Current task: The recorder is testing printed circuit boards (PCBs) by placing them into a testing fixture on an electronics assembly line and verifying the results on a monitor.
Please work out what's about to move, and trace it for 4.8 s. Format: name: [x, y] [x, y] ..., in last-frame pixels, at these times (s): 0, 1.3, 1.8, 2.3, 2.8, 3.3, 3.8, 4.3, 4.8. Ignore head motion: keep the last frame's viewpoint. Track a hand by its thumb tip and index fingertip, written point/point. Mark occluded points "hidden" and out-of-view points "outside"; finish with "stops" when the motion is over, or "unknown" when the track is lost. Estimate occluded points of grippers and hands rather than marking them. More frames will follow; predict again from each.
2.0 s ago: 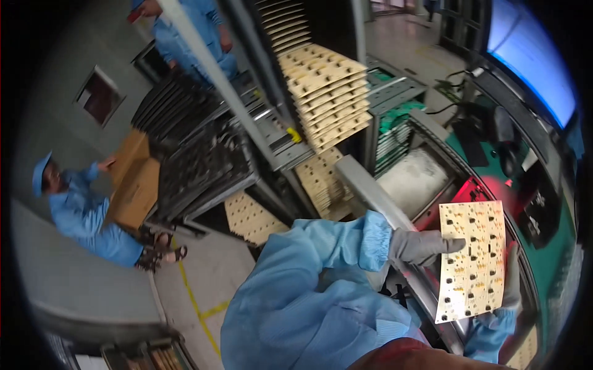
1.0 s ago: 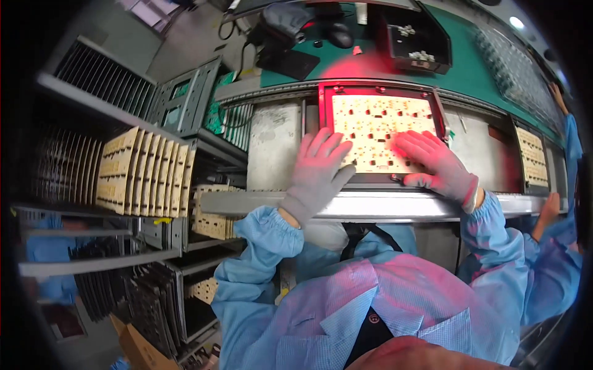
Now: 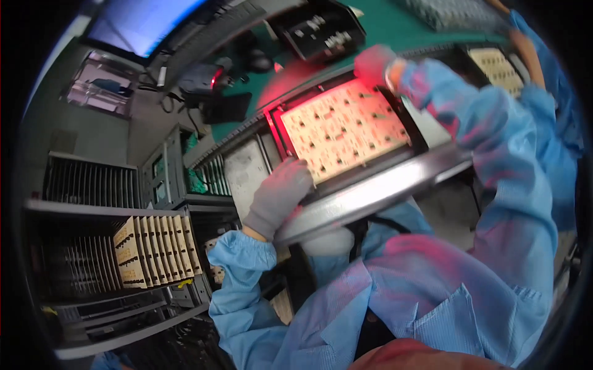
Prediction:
cream circuit board panel: [345, 129] [339, 131] [343, 125] [355, 132] [370, 138] [373, 134] [363, 129] [361, 125] [376, 112]
black board carrier tray: [345, 133] [340, 134] [344, 129] [350, 136] [358, 139] [360, 136] [360, 132] [367, 127] [368, 116]
left hand: [302, 191]/[305, 180] [390, 160]/[390, 145] [363, 162]/[363, 149] [326, 187]/[327, 173] [336, 192]/[335, 178] [337, 191]/[338, 181] [330, 183]/[335, 170] [321, 107]/[309, 97] [319, 90]/[307, 93]
right hand: [359, 77]/[368, 75] [419, 143]/[416, 134] [412, 135]/[409, 122] [398, 144]/[391, 120] [403, 141]/[399, 117] [394, 149]/[385, 122] [438, 133]/[430, 118] [413, 119]/[406, 101] [346, 206]/[343, 180]

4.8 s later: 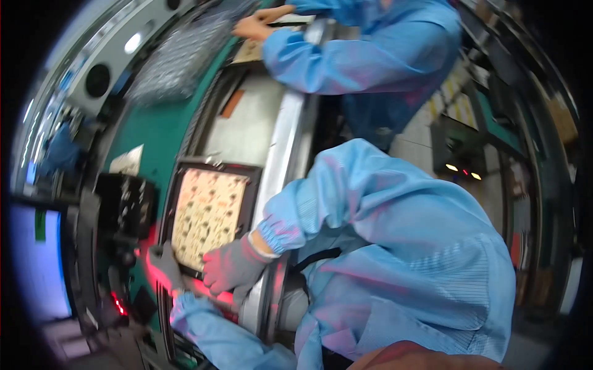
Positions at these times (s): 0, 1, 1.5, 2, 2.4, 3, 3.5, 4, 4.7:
cream circuit board panel: [208, 218] [236, 103] stops
black board carrier tray: hidden hidden [493, 358] [493, 358] [493, 358] [493, 358] [505, 320] [467, 309] outside
left hand: [168, 241]/[164, 250] [219, 352]/[214, 354] [214, 344]/[206, 347] [218, 349]/[211, 353] [243, 367]/outside [507, 316]/[521, 313] [509, 267]/[501, 271] [462, 247]/[453, 248] outside
right hand: [243, 304]/[227, 290] [222, 154]/[223, 141] [200, 203]/[199, 190] [299, 360]/[297, 361] [280, 343]/[280, 343] [250, 327]/[247, 325] outside/[342, 367] [450, 334]/[444, 320] outside

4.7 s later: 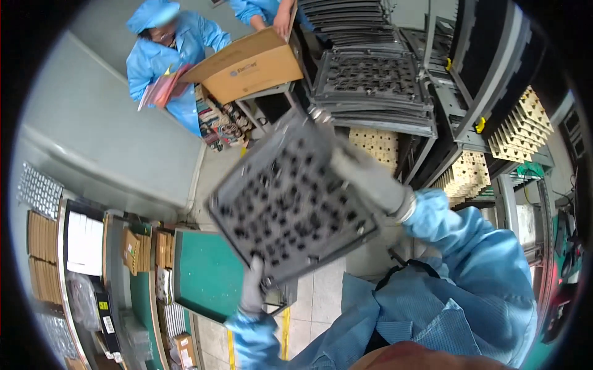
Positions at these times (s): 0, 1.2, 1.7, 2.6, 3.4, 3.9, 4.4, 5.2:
black board carrier tray: [293, 201] [458, 213] [519, 264] [521, 279] [515, 276] [527, 286] [521, 310] [521, 310]
cream circuit board panel: [536, 111] [536, 111] [536, 111] [536, 111] [520, 93] [550, 170] [548, 293] [549, 291]
left hand: [259, 259]/[269, 250] [391, 182]/[390, 165] [524, 227]/[520, 219] [527, 226]/[524, 211] [532, 108]/[529, 106] [553, 191]/[553, 194] [521, 292]/[534, 293] [524, 244]/[525, 239]
right hand: [336, 161]/[329, 153] [512, 205]/[515, 187] [537, 306]/[534, 290] [533, 312]/[531, 301] [531, 325]/[535, 318] [540, 337]/[543, 320] [548, 320]/[548, 294] unknown

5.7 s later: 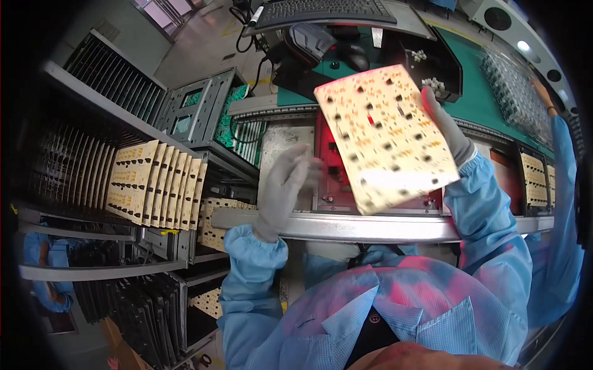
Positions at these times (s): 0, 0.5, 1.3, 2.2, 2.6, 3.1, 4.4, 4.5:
black board carrier tray: [357, 180] [357, 180] [381, 165] [388, 164] [391, 163] [404, 167] stops
cream circuit board panel: [385, 139] [377, 163] [385, 160] [390, 160] [392, 160] [405, 164] stops
left hand: [307, 162]/[312, 151] [366, 186]/[386, 178] [328, 201]/[332, 188] [335, 193]/[342, 189] [341, 192]/[347, 184] [355, 116]/[348, 109] [435, 123]/[434, 112] [420, 133]/[420, 136]
right hand: [429, 92]/[386, 102] [421, 212]/[412, 169] [427, 123]/[425, 113] [439, 178]/[448, 171] [448, 181]/[445, 168] [385, 42]/[384, 31] [441, 128]/[430, 115] [426, 150]/[417, 138]

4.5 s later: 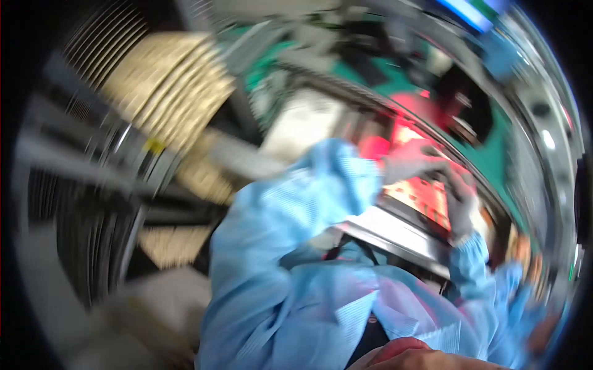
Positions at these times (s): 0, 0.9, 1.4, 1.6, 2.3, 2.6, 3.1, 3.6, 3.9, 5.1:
black board carrier tray: [419, 180] [419, 180] [421, 191] [421, 193] [427, 192] [428, 191] [433, 194] [430, 186] [461, 211] [492, 225]
cream circuit board panel: [419, 180] [419, 180] [422, 189] [421, 192] [426, 194] [426, 195] [431, 199] [431, 187] [446, 195] [493, 225]
black board carrier tray: hidden hidden hidden hidden hidden hidden hidden hidden [80, 242] [249, 196]
left hand: [447, 164]/[442, 166] [435, 184]/[436, 167] [414, 184]/[428, 161] [414, 187]/[427, 163] [413, 189]/[428, 167] [413, 189]/[426, 168] [414, 194]/[427, 173] [385, 207]/[397, 178] [73, 253]/[61, 249] [176, 227]/[180, 206]
right hand: [444, 180]/[441, 166] [435, 190]/[441, 178] [468, 187]/[468, 182] [466, 191]/[466, 184] [470, 193]/[471, 185] [471, 196]/[470, 186] [472, 204]/[471, 191] [429, 183]/[429, 156] [409, 198]/[425, 201] [314, 133]/[339, 97]

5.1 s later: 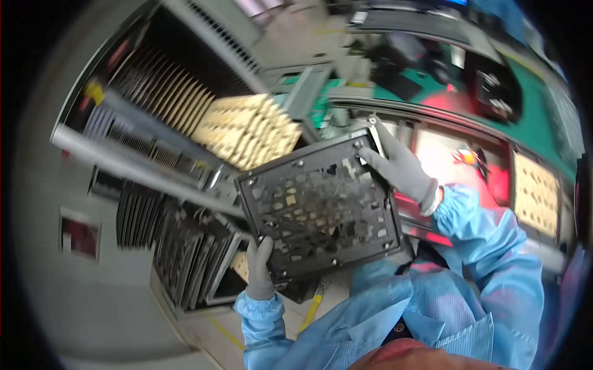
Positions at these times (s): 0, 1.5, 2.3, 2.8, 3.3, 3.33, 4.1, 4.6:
black board carrier tray: [320, 205] [417, 159] [417, 159] [447, 175] [463, 132] stops
cream circuit board panel: [227, 120] [241, 128] [401, 120] [458, 116] [458, 180] [458, 182] [470, 166] [472, 164]
left hand: [266, 240]/[270, 226] [261, 116]/[261, 117] [412, 178]/[416, 164] [403, 158]/[392, 160] [413, 164]/[429, 169] [414, 167]/[430, 172] [442, 195]/[445, 203] [439, 197]/[444, 179]
right hand: [363, 153]/[377, 120] [442, 152]/[433, 138] [439, 94]/[404, 100] [491, 93]/[459, 94] [478, 135]/[449, 146] [480, 133]/[451, 148] [479, 208]/[479, 177] [483, 208]/[485, 181]

